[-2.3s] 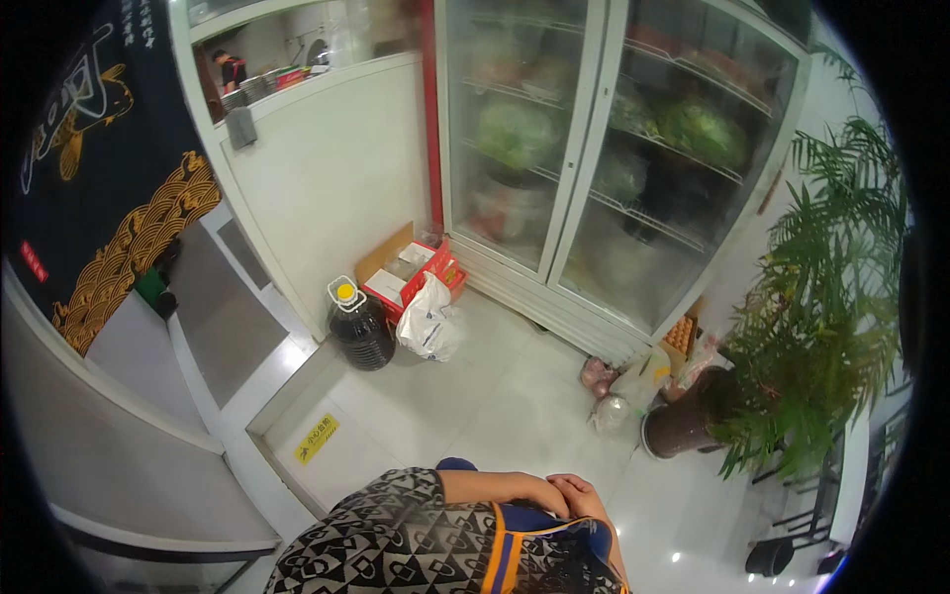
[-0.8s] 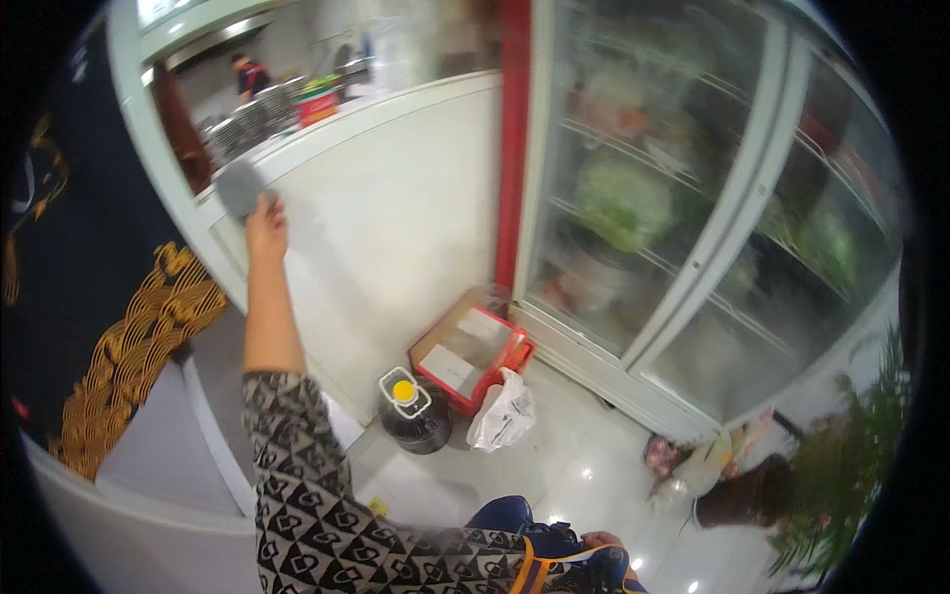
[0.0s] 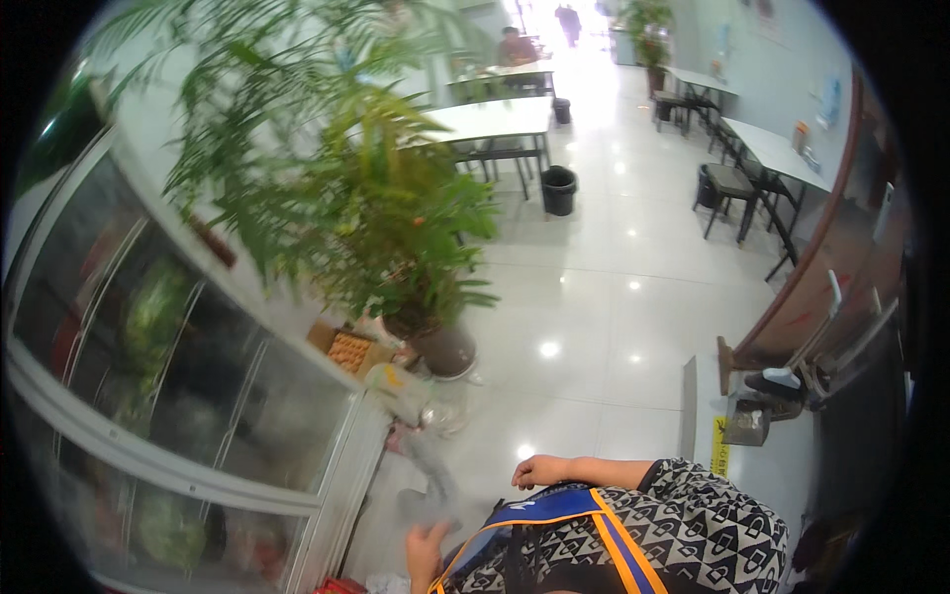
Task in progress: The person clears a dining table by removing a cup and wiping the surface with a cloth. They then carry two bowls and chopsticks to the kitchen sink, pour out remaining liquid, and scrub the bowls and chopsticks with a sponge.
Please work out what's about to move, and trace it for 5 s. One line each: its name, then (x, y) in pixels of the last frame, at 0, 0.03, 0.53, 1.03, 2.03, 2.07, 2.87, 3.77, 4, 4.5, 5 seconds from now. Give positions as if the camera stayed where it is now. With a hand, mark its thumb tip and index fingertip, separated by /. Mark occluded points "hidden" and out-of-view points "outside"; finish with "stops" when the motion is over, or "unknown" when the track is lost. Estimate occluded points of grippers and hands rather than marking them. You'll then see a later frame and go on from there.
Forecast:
gray cleaning cloth: (423, 490) (433, 477) (473, 350) (497, 206) (569, 118) (571, 116) (597, 89) (608, 66) (602, 63) (593, 53) (596, 45)
left hand: (439, 524)/(440, 525) (435, 514)/(436, 515) (442, 312)/(445, 325) (509, 188)/(510, 191) (569, 105)/(574, 107) (572, 101)/(577, 103) (593, 78)/(593, 81) (604, 54)/(605, 56) (598, 56)/(599, 58) (596, 45)/(596, 46) (594, 37)/(595, 39)
right hand: (517, 482)/(516, 485) (513, 477)/(511, 480) (518, 358)/(513, 361) (633, 392)/(635, 394) (646, 197)/(646, 201) (650, 203)/(651, 207) (652, 130)/(652, 133) (657, 119)/(658, 121) (646, 93)/(645, 95) (637, 95)/(638, 95) (633, 84)/(634, 85)

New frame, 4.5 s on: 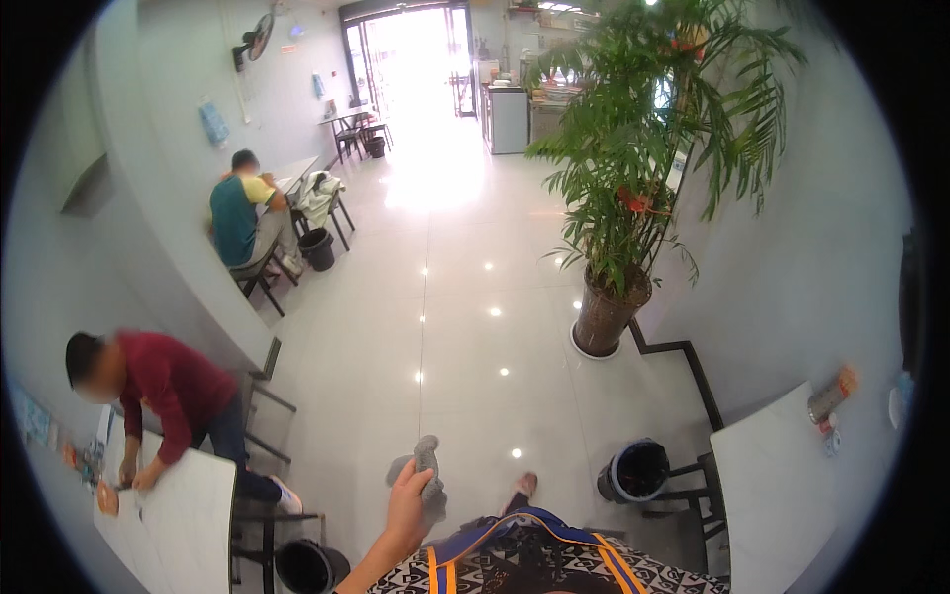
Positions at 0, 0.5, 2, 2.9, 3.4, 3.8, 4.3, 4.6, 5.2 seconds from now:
gray cleaning cloth: (423, 478) (445, 283) (516, 154) (590, 148) (604, 135) (622, 151) (621, 146) (632, 152) (677, 153)
blue and white ceramic lid: hidden hidden (714, 172) (714, 172) (714, 172) (714, 172) (714, 172) (718, 183) (718, 151)
left hand: (427, 475)/(431, 461) (429, 280)/(434, 276) (498, 147)/(502, 150) (582, 149)/(588, 150) (604, 133)/(606, 137) (622, 150)/(625, 152) (621, 141)/(622, 149) (629, 147)/(631, 152) (674, 148)/(675, 152)
right hand: (600, 557)/(603, 564) (582, 400)/(585, 404) (528, 157)/(526, 162) (593, 144)/(592, 145) (638, 157)/(637, 159) (653, 178)/(652, 179) (706, 201)/(706, 203) (721, 206)/(723, 214) (720, 181)/(721, 185)

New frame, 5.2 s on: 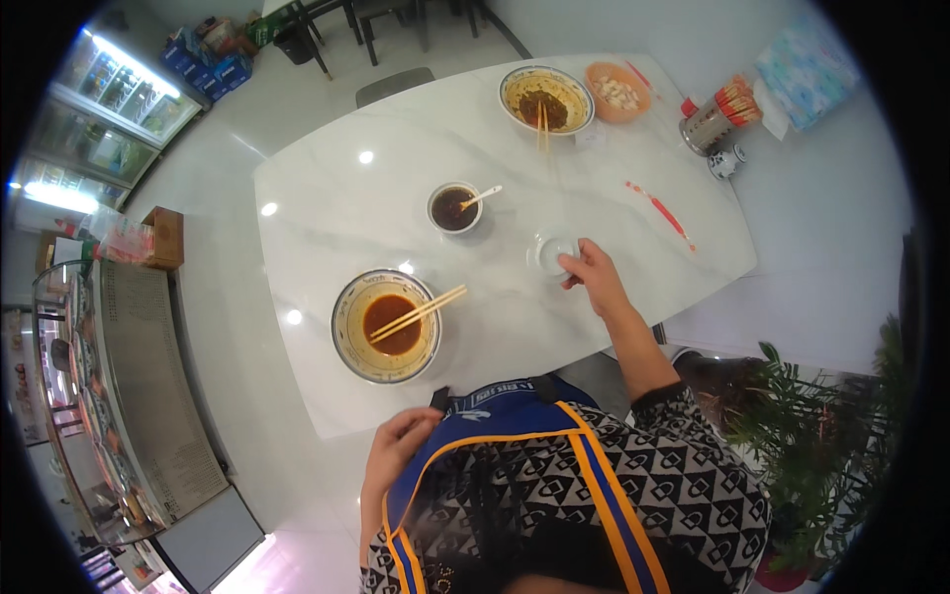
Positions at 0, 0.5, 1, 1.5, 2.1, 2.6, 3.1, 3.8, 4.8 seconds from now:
gray cleaning cloth: (439, 404) (420, 403) (428, 401) (464, 362) (529, 316) (549, 301) (522, 308) (530, 313) (531, 321)
blue and white ceramic lid: (554, 255) (411, 397) (396, 384) (432, 319) (474, 246) (510, 166) (504, 155) (463, 159) (451, 195)
left hand: (422, 416)/(438, 413) (432, 346)/(457, 346) (428, 353)/(441, 337) (452, 320)/(459, 306) (505, 286)/(496, 274) (536, 265)/(534, 254) (540, 264)/(540, 253) (540, 274)/(542, 263) (539, 287)/(539, 274)
right hand: (562, 257)/(565, 255) (490, 345)/(469, 344) (485, 336)/(474, 323) (486, 313)/(487, 290) (499, 269)/(498, 252) (526, 163)/(521, 150) (519, 152)/(479, 164) (484, 154)/(457, 149) (470, 187)/(447, 181)

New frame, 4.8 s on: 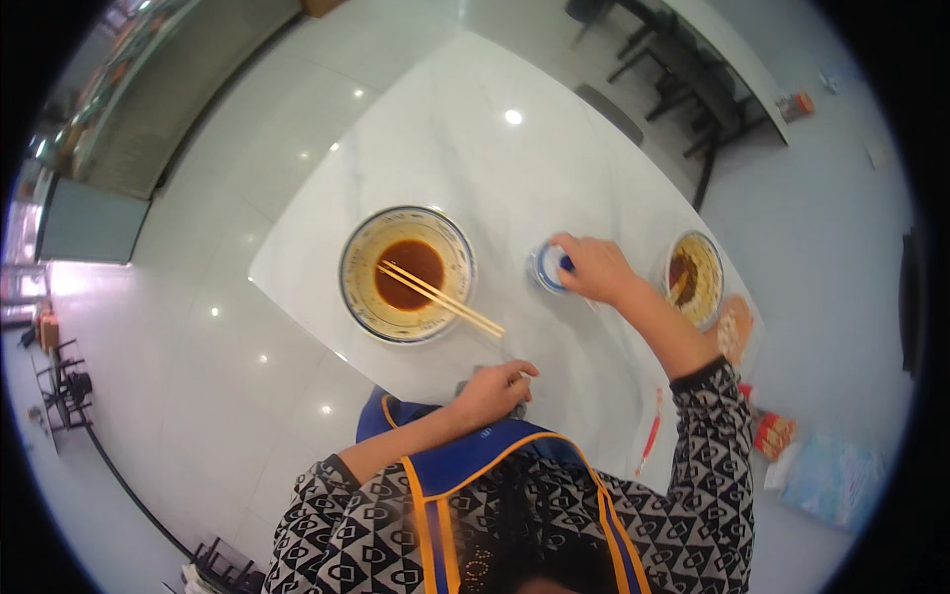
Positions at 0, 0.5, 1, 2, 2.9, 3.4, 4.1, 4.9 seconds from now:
gray cleaning cloth: (490, 398) (490, 383) (480, 379) (512, 392) (508, 401) (515, 403) (514, 404) (494, 399)
blue and white ceramic lid: (558, 264) (579, 266) (580, 272) (720, 425) stops
blue and white sauce cup with spoon: (546, 267) (569, 273) (574, 271) (714, 422) stops
orange garlic basket: (730, 330) (730, 330) (730, 330) (730, 330) (753, 287) (743, 338) (730, 339) (730, 339)
red chopstick wrapper: (652, 435) (652, 435) (652, 435) (652, 435) (652, 435) (652, 435) (717, 314) (739, 314)
small crumpled white tissue: (686, 292) (686, 292) (686, 292) (686, 292) (686, 292) (686, 292) (677, 285) (692, 329)
left hand: (524, 385)/(532, 375) (538, 373)/(544, 364) (476, 359)/(484, 351) (512, 366)/(512, 359) (501, 379)/(503, 370) (508, 377)/(509, 373) (502, 383)/(504, 377) (481, 380)/(481, 377)
right hand: (566, 267)/(558, 243) (574, 290)/(577, 226) (562, 307)/(570, 242) (707, 427)/(736, 425) (724, 304)/(724, 308) (727, 356)/(725, 356) (669, 301)/(674, 295) (698, 311)/(696, 313)

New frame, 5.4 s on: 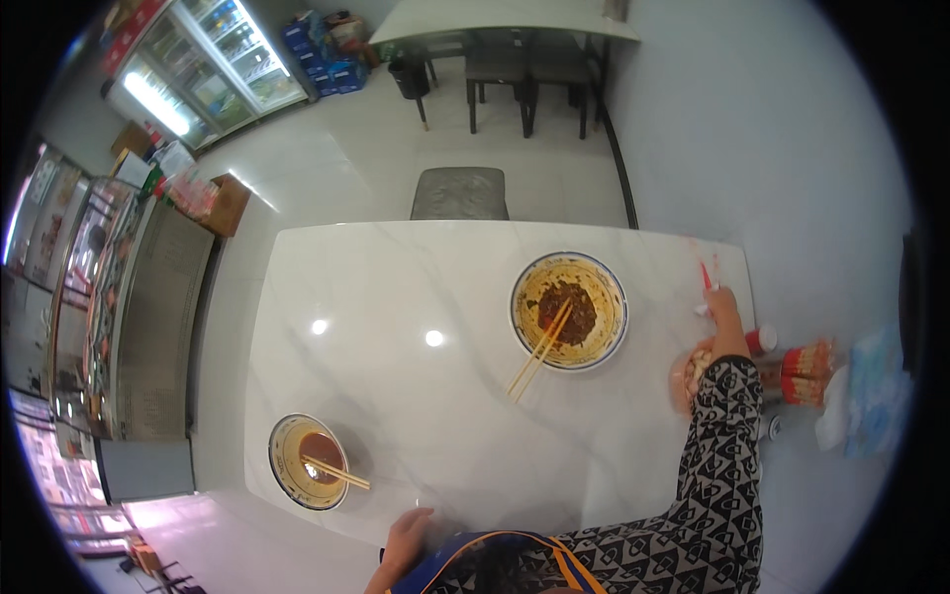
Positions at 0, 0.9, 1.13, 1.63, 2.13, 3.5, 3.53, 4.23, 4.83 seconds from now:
gray cleaning cloth: (410, 539) (375, 551) (325, 571) (271, 525) (228, 477) (216, 393) (216, 393) (222, 369) (271, 363)
red chopstick wrapper: (571, 439) (346, 580) (221, 576) (225, 537) (190, 437) (338, 323) (337, 324) hidden hidden
red chopstick wrapper: (707, 276) (416, 461) (243, 488) hidden hidden (368, 316) (364, 320) hidden hidden
small crumpled white tissue: (702, 309) (354, 515) (224, 529) (235, 542) (188, 438) (343, 310) (342, 308) hidden hidden
left hand: (423, 521)/(429, 515) (342, 549)/(349, 541) (293, 570)/(298, 563) (255, 545)/(241, 527) (205, 451)/(211, 456) (212, 376)/(220, 381) (212, 376)/(220, 381) (210, 348)/(223, 349) (250, 343)/(258, 341)
right hand: (703, 291)/(709, 297) (378, 486)/(389, 488) (250, 511)/(234, 501) (262, 536)/(262, 533) (196, 442)/(210, 448) (370, 314)/(378, 320) (370, 316)/(377, 321) (233, 358)/(241, 350) (253, 362)/(256, 365)

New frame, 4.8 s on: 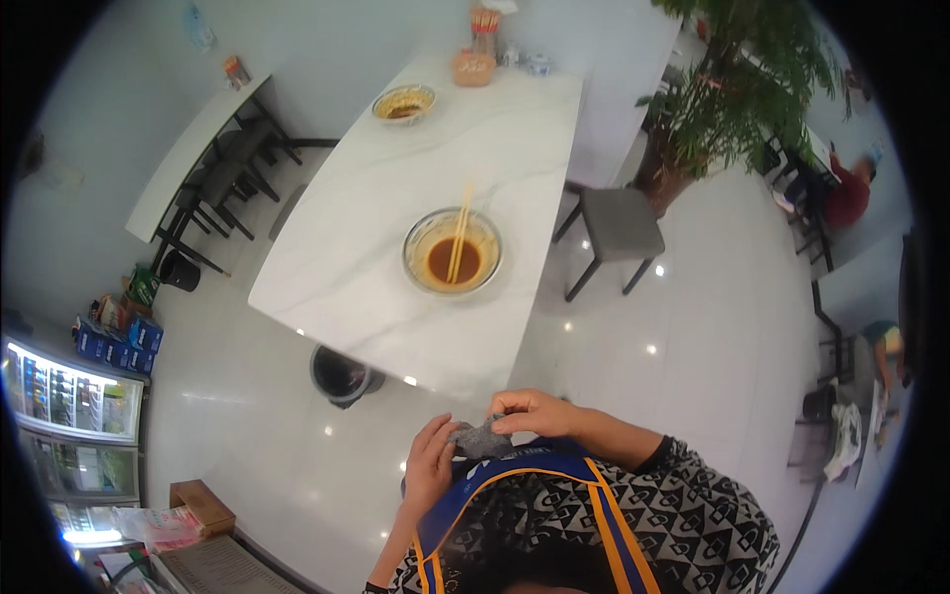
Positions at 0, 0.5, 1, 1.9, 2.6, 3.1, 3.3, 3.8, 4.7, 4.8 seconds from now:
gray cleaning cloth: (481, 438) (492, 394) (532, 196) (493, 195) stops
white paper napkin: (502, 6) (502, 6) (502, 6) (413, 75) (379, 180) (305, 288) (367, 352) (312, 378) (332, 410) (331, 411)
blue-rimmed broth bowl with chopsticks: (453, 249) (453, 249) (453, 249) (453, 249) (367, 368) (363, 430) (370, 461) (394, 529) (432, 547) (440, 547)
left hand: (447, 441)/(452, 421) (464, 400)/(462, 380) (454, 422)/(465, 426) (453, 355)/(457, 358) (433, 410)/(420, 412) (442, 469)/(426, 471) (450, 495)/(435, 494) (479, 540)/(464, 538) (512, 543)/(495, 545) (519, 541)/(503, 544)
right hand: (495, 425)/(496, 429) (497, 380)/(479, 365) (536, 172)/(535, 159) (466, 132)/(468, 136) (425, 228)/(407, 213) (333, 318)/(312, 302) (434, 385)/(401, 385) (351, 391)/(328, 380) (376, 416)/(357, 421) (378, 416)/(359, 420)

